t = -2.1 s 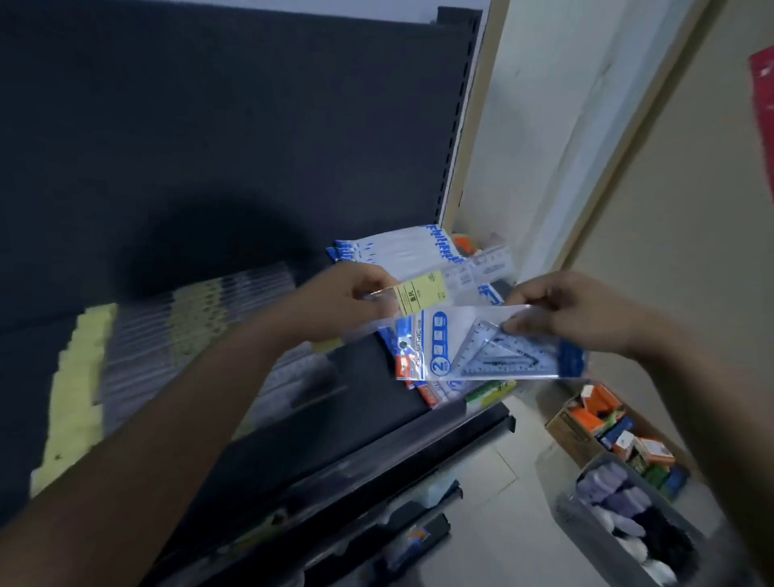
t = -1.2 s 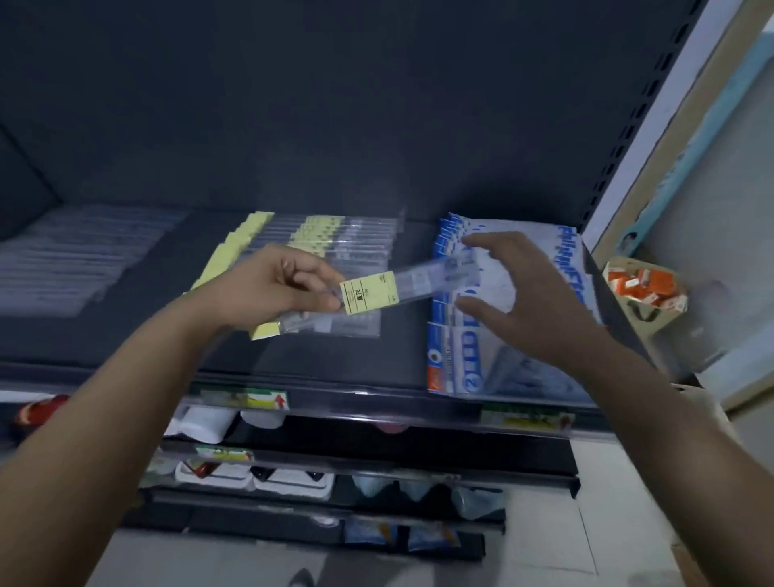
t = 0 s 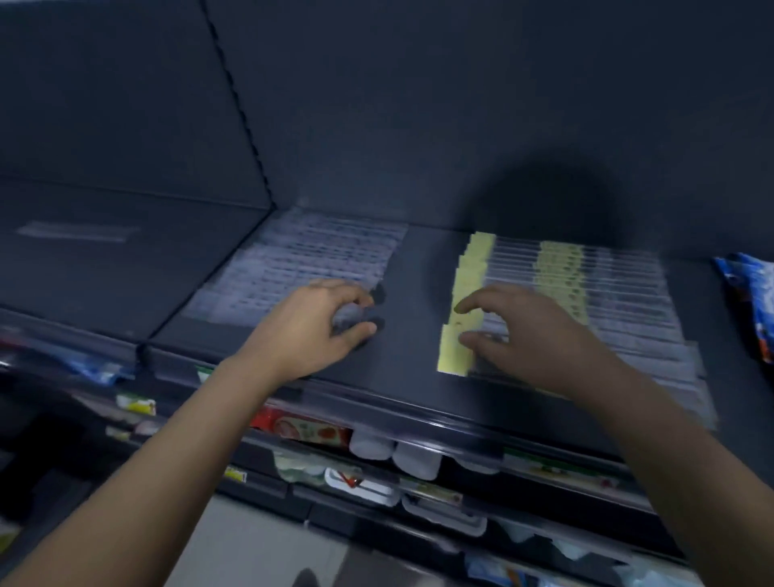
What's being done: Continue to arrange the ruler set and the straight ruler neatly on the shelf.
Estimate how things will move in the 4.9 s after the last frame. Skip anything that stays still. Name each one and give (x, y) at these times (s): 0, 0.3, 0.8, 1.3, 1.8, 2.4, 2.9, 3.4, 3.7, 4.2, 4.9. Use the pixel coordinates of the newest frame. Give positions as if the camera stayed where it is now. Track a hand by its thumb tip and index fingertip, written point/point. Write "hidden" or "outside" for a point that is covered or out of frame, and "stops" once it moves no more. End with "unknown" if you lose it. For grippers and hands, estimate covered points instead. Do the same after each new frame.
clear straight ruler in plastic sleeve: (79, 231) (79, 231) (79, 231) (100, 232) (84, 235) (134, 249) (268, 313) (272, 306) (271, 309) (271, 309) (283, 315)
row of clear sleeved rulers: (302, 266) (322, 271) (324, 265) (331, 267) (331, 267) (331, 267) (331, 267) (331, 267) (334, 273) (324, 275) (316, 273)
left hand: (374, 322)/(369, 299) (290, 311)/(295, 260) (269, 267)/(274, 225) (67, 236)/(86, 219) (56, 235)/(56, 226) (111, 249)/(125, 233) (244, 304)/(256, 261) (255, 289)/(266, 245) (266, 203)/(273, 206) (250, 184)/(273, 200) (231, 208)/(255, 218)
right hand: (457, 333)/(452, 308) (326, 306)/(358, 273) (295, 256)/(328, 229) (98, 231)/(130, 212) (106, 242)/(121, 230) (172, 270)/(167, 250) (317, 315)/(319, 288) (325, 303)/(333, 287) (373, 229)/(371, 240) (391, 214)/(367, 227) (385, 228)/(374, 243)

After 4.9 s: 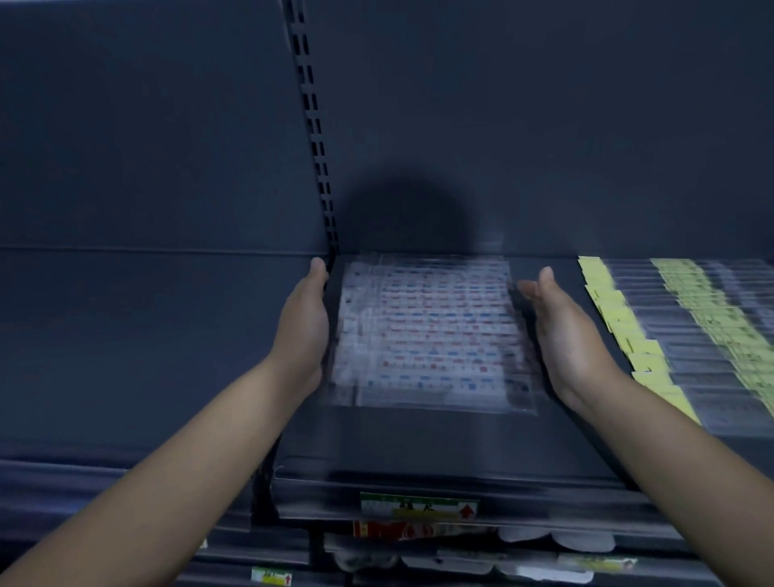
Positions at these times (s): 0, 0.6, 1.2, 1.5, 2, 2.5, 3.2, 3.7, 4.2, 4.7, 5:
row of clear sleeved rulers: (429, 327) (432, 328) (438, 327) (441, 330) (442, 336) (416, 328) stops
row of yellow-label rulers: (701, 333) (701, 333) (701, 333) (701, 333) (701, 333) (701, 333) (713, 342) (691, 341) stops
left hand: (324, 262)/(332, 269) (321, 257)/(328, 269) (355, 219)/(358, 231) (389, 245)/(392, 264) (401, 277)/(382, 254) (598, 297)/(540, 248) (650, 236)/(604, 253) (621, 221)/(579, 237) (593, 225)/(600, 253) (573, 223)/(590, 248) (577, 217)/(597, 244)
right hand: (540, 267)/(500, 284) (556, 265)/(521, 268) (544, 218)/(510, 242) (513, 223)/(488, 244) (480, 267)/(486, 248) (756, 313)/(762, 287) outside outside/(770, 255) outside/(756, 256) outside/(764, 240) outside/(750, 239)

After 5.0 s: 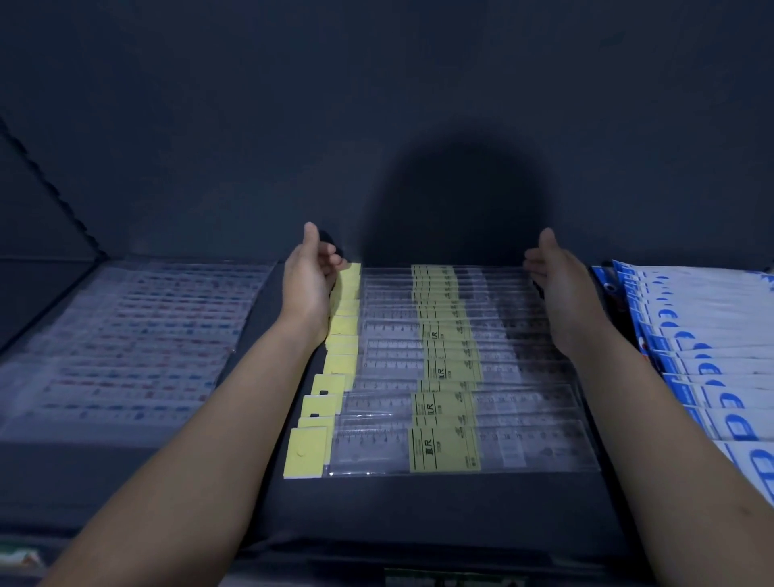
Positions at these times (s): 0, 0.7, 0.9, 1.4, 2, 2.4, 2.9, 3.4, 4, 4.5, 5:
stack of blue and white ruler set packs: (708, 349) (708, 349) (708, 349) (708, 349) (708, 349) (708, 349) (708, 349) (708, 349) outside (709, 360) (679, 364)
left hand: (312, 223)/(336, 252) (298, 288)/(335, 299) (287, 284)/(325, 300) (284, 291)/(324, 308) (288, 279)/(325, 294) (299, 255)/(335, 272) (303, 247)/(335, 262) (322, 234)/(343, 250) (459, 280)/(429, 259) (711, 337)/(615, 291) (673, 269)/(626, 271)
right hand: (542, 227)/(522, 247) (577, 299)/(537, 307) (587, 311)/(558, 332) (583, 319)/(550, 330) (561, 320)/(536, 308) (548, 298)/(528, 289) (541, 288)/(525, 279) (530, 267)/(517, 267) (626, 308)/(642, 286) outside outside/(773, 276)

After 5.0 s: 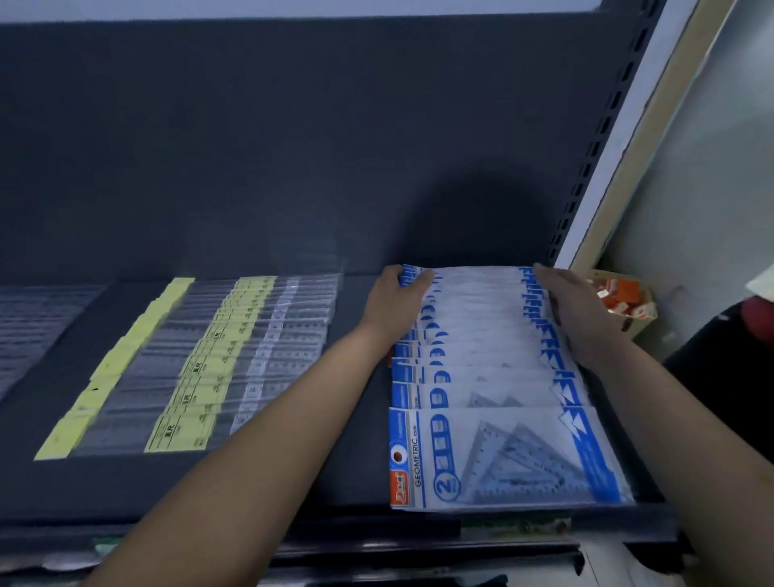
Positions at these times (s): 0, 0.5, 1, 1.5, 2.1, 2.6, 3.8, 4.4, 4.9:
left hand: (430, 269)/(413, 272) (403, 278)/(409, 294) (409, 301)/(404, 299) (415, 291)/(429, 279) (454, 298)/(425, 306) (439, 302)/(432, 309) (447, 309)/(450, 291) (443, 309)/(440, 282) (425, 273)/(426, 298)
right hand: (531, 262)/(524, 271) (516, 267)/(507, 275) (520, 288)/(526, 295) (506, 301)/(515, 282) (511, 298)/(530, 296) (494, 305)/(523, 305) (496, 314)/(524, 286) (515, 307)/(521, 292) (522, 303)/(531, 288)

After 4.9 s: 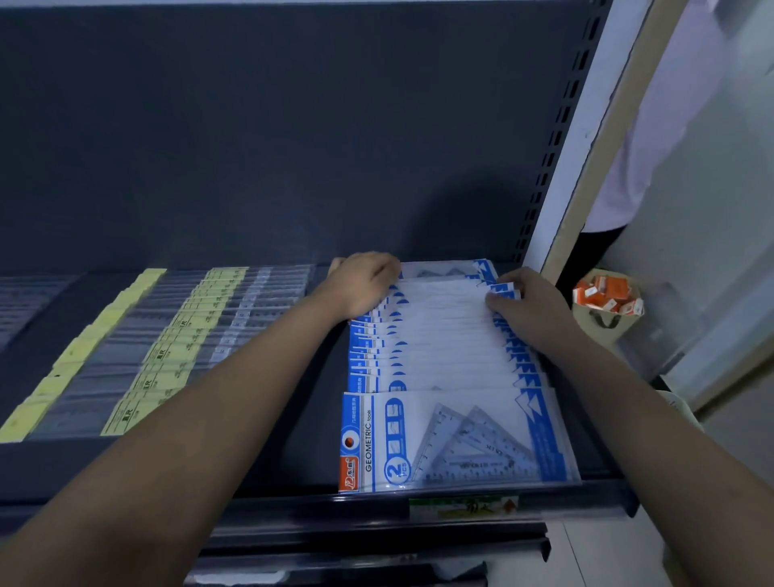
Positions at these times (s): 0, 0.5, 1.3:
blue and white triangle ruler set pack: (456, 438) (456, 433) (449, 412)
left hand: (392, 262)/(394, 287) (399, 321)/(385, 311) (452, 397)/(400, 295)
right hand: (487, 291)/(498, 277) (492, 331)/(505, 309) (451, 351)/(483, 307)

